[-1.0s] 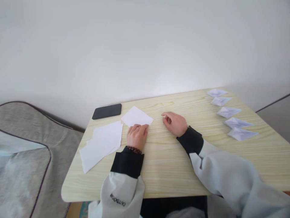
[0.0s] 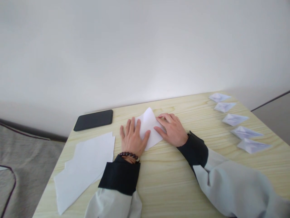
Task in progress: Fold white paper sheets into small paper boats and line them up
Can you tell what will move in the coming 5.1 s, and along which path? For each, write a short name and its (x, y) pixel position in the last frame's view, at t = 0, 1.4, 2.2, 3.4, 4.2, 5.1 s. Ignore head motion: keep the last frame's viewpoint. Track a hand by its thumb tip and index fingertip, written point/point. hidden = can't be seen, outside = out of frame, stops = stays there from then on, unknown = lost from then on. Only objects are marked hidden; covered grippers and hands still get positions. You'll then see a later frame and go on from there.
white paper sheet: (148, 129) (158, 139) (154, 134) (155, 136) stops
left hand: (147, 132)/(139, 120) (131, 121)/(149, 126) (146, 129)/(146, 123) (149, 130)/(147, 127) (146, 127)/(148, 128) (148, 129)/(147, 127)
right hand: (155, 128)/(155, 120) (167, 128)/(157, 129) (161, 130)/(157, 123) (162, 130)/(158, 125) stops

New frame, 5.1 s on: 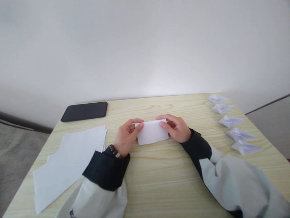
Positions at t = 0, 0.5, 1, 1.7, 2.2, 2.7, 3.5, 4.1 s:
white paper sheet: (152, 133) (152, 132) (152, 132) (153, 133) (156, 137) (156, 140) (154, 141) (151, 136)
left hand: (145, 124)/(144, 122) (145, 124)/(143, 122) (145, 125)/(144, 123) (146, 125)/(145, 125) (151, 128)/(150, 128) (151, 130)/(152, 131) (149, 129)/(148, 130) (145, 126)/(144, 126)
right hand: (160, 124)/(156, 121) (160, 124)/(156, 121) (160, 125)/(156, 121) (161, 124)/(157, 121) (156, 126)/(154, 126) (154, 129)/(154, 131) (155, 131)/(159, 133) (162, 127)/(165, 130)

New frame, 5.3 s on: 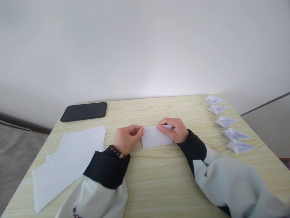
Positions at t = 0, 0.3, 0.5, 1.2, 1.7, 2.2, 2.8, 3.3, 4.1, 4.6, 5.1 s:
white paper sheet: (157, 136) (159, 135) (157, 137) (153, 137) stops
left hand: (145, 129)/(145, 131) (140, 126)/(143, 129) (143, 127)/(147, 130) (147, 129)/(144, 128) (147, 133)/(149, 127) (145, 132)/(148, 125) (143, 132)/(148, 125) (147, 133)/(150, 126) (147, 132)/(149, 123) (147, 132)/(150, 125) (147, 132)/(151, 125)
right hand: (159, 128)/(158, 130) (161, 125)/(161, 128) (159, 128)/(159, 130) (159, 122)/(159, 124) (158, 124)/(154, 125) (161, 132)/(152, 129) (161, 130)/(151, 128) (160, 126)/(156, 120) (162, 128)/(156, 129) (165, 130)/(156, 130) (165, 130)/(156, 130)

